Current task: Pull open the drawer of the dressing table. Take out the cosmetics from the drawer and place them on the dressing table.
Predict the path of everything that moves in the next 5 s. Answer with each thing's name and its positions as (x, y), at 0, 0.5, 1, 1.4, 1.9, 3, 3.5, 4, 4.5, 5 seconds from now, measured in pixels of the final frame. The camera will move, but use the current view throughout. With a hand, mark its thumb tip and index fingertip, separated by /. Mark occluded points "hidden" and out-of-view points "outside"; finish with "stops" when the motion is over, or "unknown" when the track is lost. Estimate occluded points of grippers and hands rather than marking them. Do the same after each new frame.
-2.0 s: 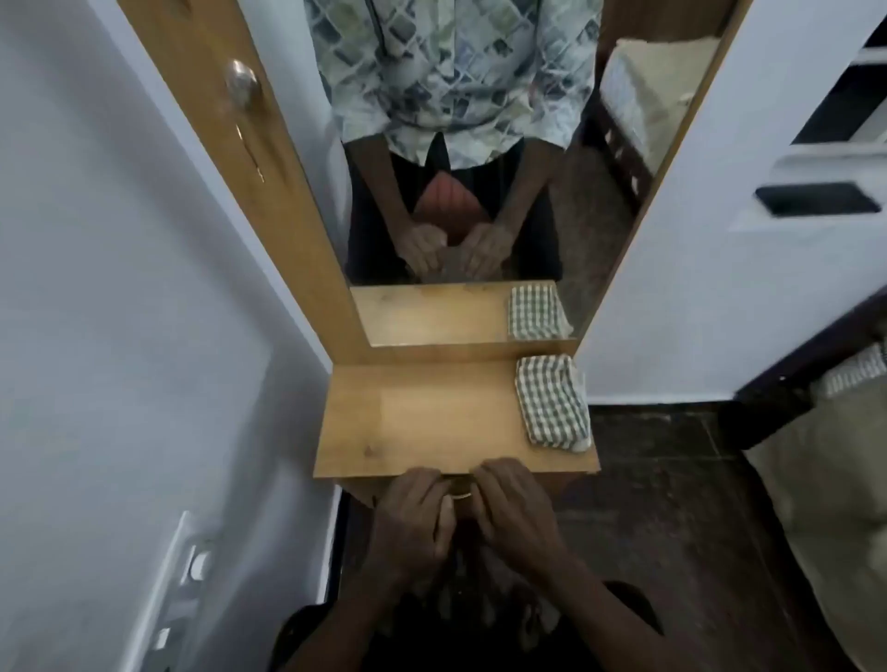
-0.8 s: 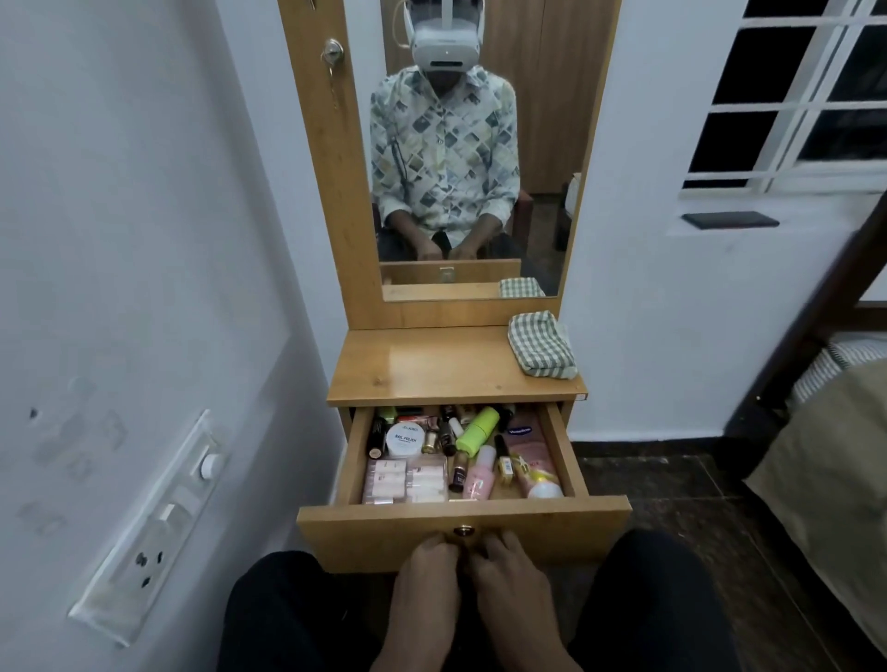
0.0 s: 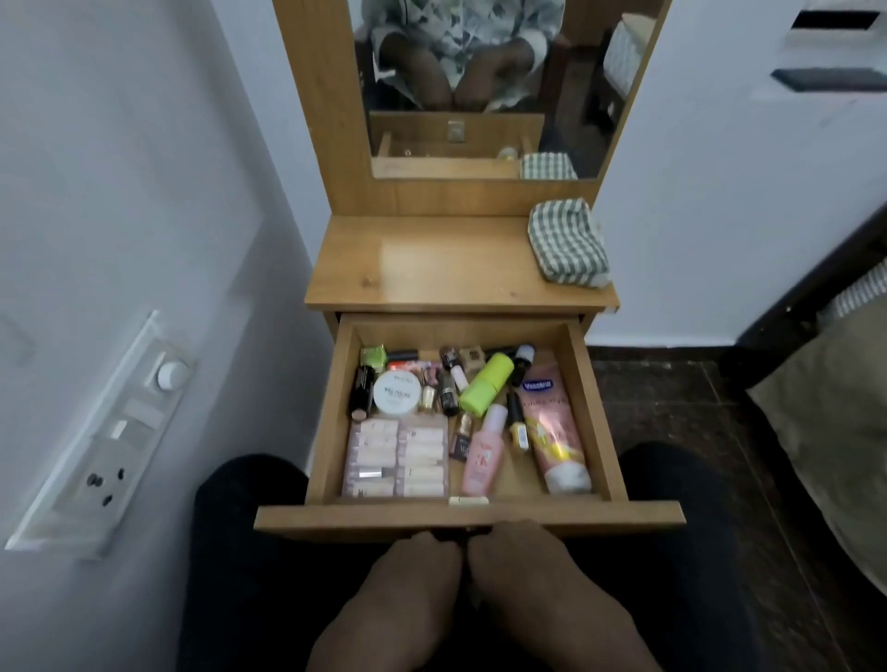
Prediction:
pink Vaseline tube: (552, 427) (552, 427) (552, 427) (552, 427) (549, 447) (503, 372) (479, 272) (526, 162) (517, 162) (518, 162)
lime green bottle: (485, 384) (485, 384) (485, 384) (485, 384) (485, 384) (485, 384) (485, 384) (485, 384) (485, 384) (513, 392)

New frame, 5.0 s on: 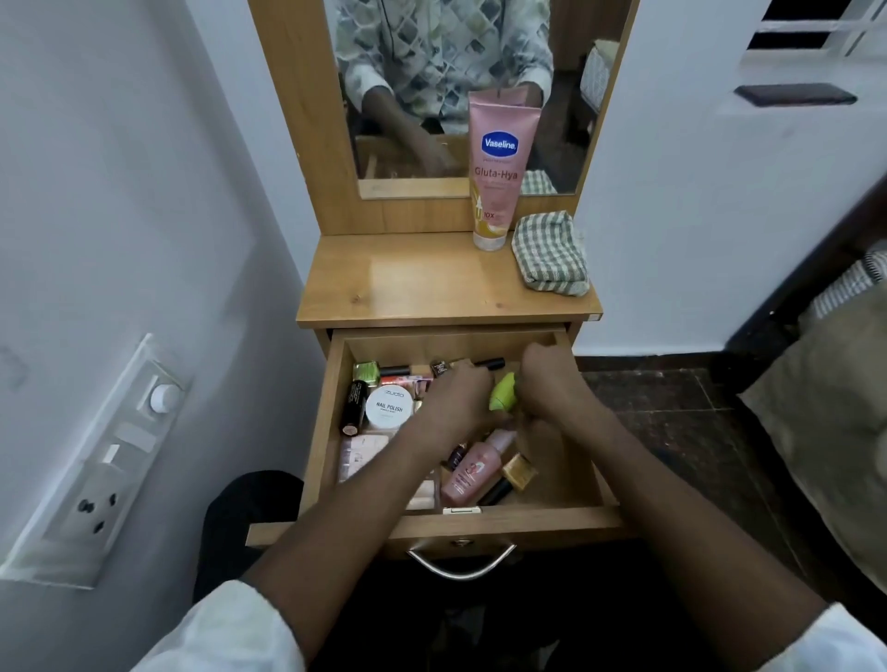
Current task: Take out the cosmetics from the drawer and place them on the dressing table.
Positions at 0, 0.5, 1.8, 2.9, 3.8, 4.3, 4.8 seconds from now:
lime green bottle: (500, 395) (488, 382) (339, 215) stops
small pink bottle: (475, 468) (475, 468) (472, 456) (328, 259) (327, 277) stops
clear box of false nails: (385, 471) (385, 471) (385, 471) (385, 471) (385, 471) (387, 465) (440, 386)
left hand: (510, 419)/(483, 403) (481, 393)/(480, 385) (491, 374)/(481, 369) (336, 264)/(318, 269) (397, 424)/(398, 415) (368, 385)/(389, 379) (368, 359)/(382, 360)
right hand: (526, 377)/(528, 384) (540, 330)/(533, 348) (497, 439)/(480, 428) (483, 385)/(477, 350) (432, 442)/(442, 448) (418, 455)/(429, 446) (478, 382)/(480, 361)

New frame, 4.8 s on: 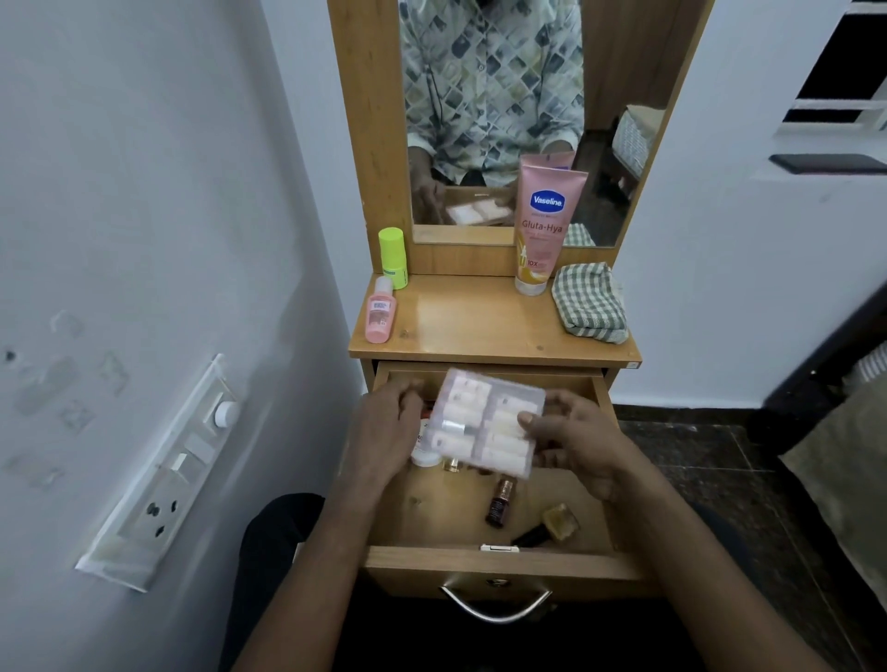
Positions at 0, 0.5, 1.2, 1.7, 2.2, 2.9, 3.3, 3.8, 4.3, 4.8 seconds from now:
clear box of false nails: (484, 423) (466, 336) (461, 322) (458, 326) stops
gold nail polish with dark cap: (453, 463) (453, 463) (453, 463) (453, 463) (453, 463) (453, 463) (465, 445) (473, 420) (476, 417) (440, 263)
brown nail polish with dark cap: (500, 502) (500, 502) (500, 502) (500, 502) (500, 502) (507, 506) (506, 496) (507, 430) (516, 402) (482, 278)
left hand: (414, 392)/(426, 394) (455, 363)/(423, 344) (460, 357)/(441, 333) (437, 363)/(431, 329) (443, 360)/(442, 339) (452, 454)/(478, 429) (466, 462)/(464, 428) (474, 436)/(475, 408) (472, 422)/(485, 396) (454, 279)/(436, 261)
right hand: (519, 421)/(521, 401) (475, 361)/(500, 350) (484, 336)/(492, 314) (482, 360)/(475, 325) (503, 359)/(502, 339) (502, 485)/(489, 480) (516, 491)/(497, 481) (507, 456)/(503, 436) (515, 414)/(501, 394) (473, 294)/(479, 285)

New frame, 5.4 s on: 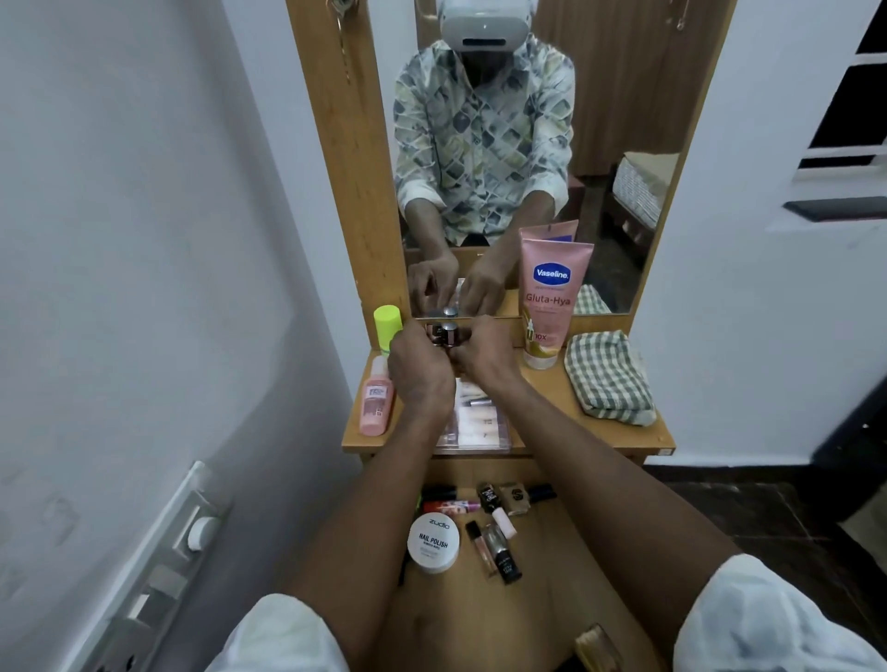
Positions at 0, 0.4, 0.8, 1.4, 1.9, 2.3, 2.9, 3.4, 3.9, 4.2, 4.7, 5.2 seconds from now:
silver and black nail polish: (502, 554) (502, 554) (502, 554) (502, 554) (490, 521) (479, 490) (461, 440) (467, 429) (476, 341) (468, 348) (469, 348) (466, 337)
dark nail polish with pale pink cap: (496, 510) (496, 510) (496, 510) (496, 510) (496, 510) (496, 510) hidden hidden (502, 334) (487, 341) (487, 345) (484, 336)
square beige nail polish with black cap: (521, 496) (521, 496) (521, 496) (521, 496) (524, 501) (542, 528) hidden hidden (545, 534) stops
left hand: (429, 340)/(428, 334) (422, 345)/(426, 336) (418, 336)/(421, 334) (504, 523)/(485, 528) (508, 548)/(505, 528) (509, 532)/(490, 525) (474, 457)/(452, 427) (481, 448)/(462, 419) (484, 348)/(478, 336) (468, 348)/(468, 341) (457, 353)/(451, 357) (460, 346)/(460, 352)
right hand: (452, 354)/(450, 353) (450, 355)/(457, 355) (482, 348)/(474, 356) (553, 490)/(547, 494) (542, 506)/(547, 498) (540, 520)/(544, 521) (503, 529)/(496, 527) (488, 525)/(486, 517) (502, 335)/(498, 329) (489, 344)/(493, 330) (489, 353)/(487, 351) (498, 346)/(479, 347)

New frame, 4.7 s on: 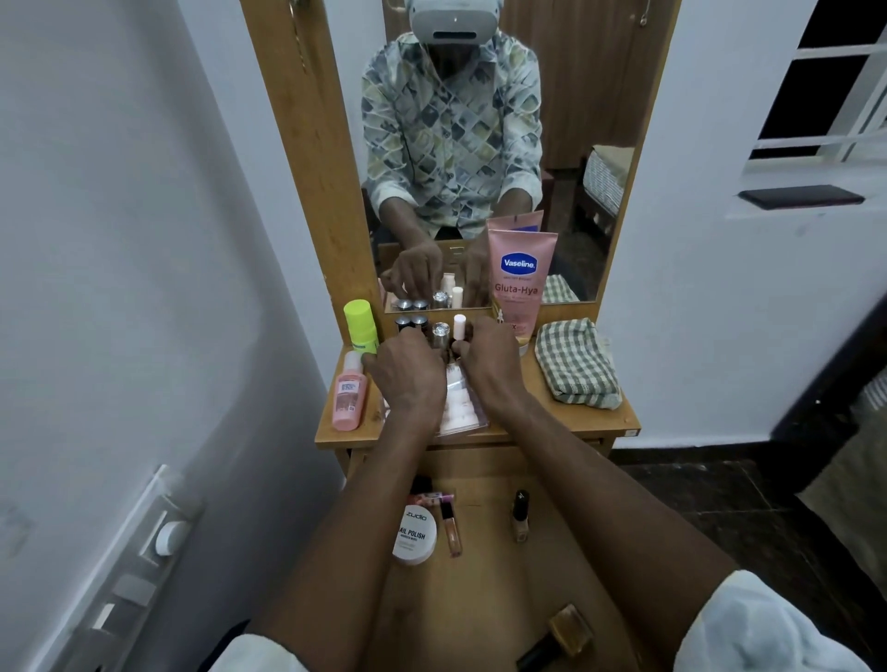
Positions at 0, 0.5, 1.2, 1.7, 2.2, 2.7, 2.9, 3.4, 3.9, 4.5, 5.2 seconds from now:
clear box of false nails: (443, 403) (443, 403) (431, 401) (427, 409) stops
square beige nail polish with black cap: (520, 518) (520, 518) (520, 518) (520, 518) (518, 506) (516, 468) (498, 370) (495, 340) (492, 338) (495, 346) (495, 346)
black nail polish with pale label: (578, 504) (578, 504) (578, 504) (566, 497) (554, 491) (541, 485) (545, 381) (518, 353) stops
slim peach lip gloss with black cap: (450, 528) (450, 528) (450, 528) (450, 528) (450, 528) (450, 528) (450, 528) (450, 528) (450, 528) (450, 528) (478, 563)
left hand: (429, 345)/(423, 349) (432, 338)/(432, 343) (481, 417)/(465, 379) (505, 451)/(497, 443) (523, 521)/(513, 509) (537, 484)/(517, 481) (510, 384)/(490, 374) (487, 348)/(481, 338) (481, 345)/(477, 338) (422, 496)/(441, 490) (456, 498)/(459, 480)
right hand: (461, 344)/(459, 341) (469, 336)/(449, 338) (558, 436)/(550, 440) (548, 488)/(547, 493) (537, 498)/(535, 490) (542, 486)/(547, 479) (534, 383)/(539, 375) (514, 357)/(518, 342) (520, 357)/(523, 343) (481, 500)/(456, 493) (494, 552)/(485, 540)

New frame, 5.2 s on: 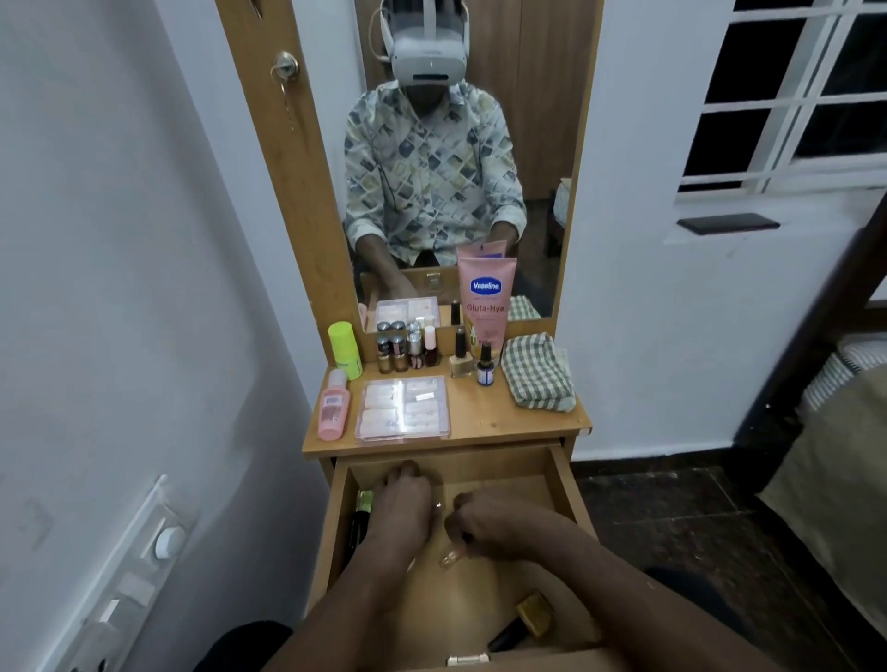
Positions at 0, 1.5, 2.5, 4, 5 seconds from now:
slim peach lip gloss with black cap: (455, 551) hidden (502, 382) stops
red and pink lip balm tube: hidden (484, 368) (501, 408) (514, 407) (504, 402)
round white jar: (397, 532) (397, 532) (397, 532) (488, 408) (470, 404)
black cosmetic stick: (358, 533) (358, 533) (358, 533) hidden (416, 523)
left hand: (434, 495)/(437, 480) (466, 357)/(461, 357) (398, 372)/(402, 372) (502, 434)/(480, 371) (428, 525)/(412, 524)
right hand: (468, 540)/(460, 531) (483, 376)/(474, 351) (507, 425)/(517, 412) (501, 417)/(512, 398) (474, 457)/(464, 432)

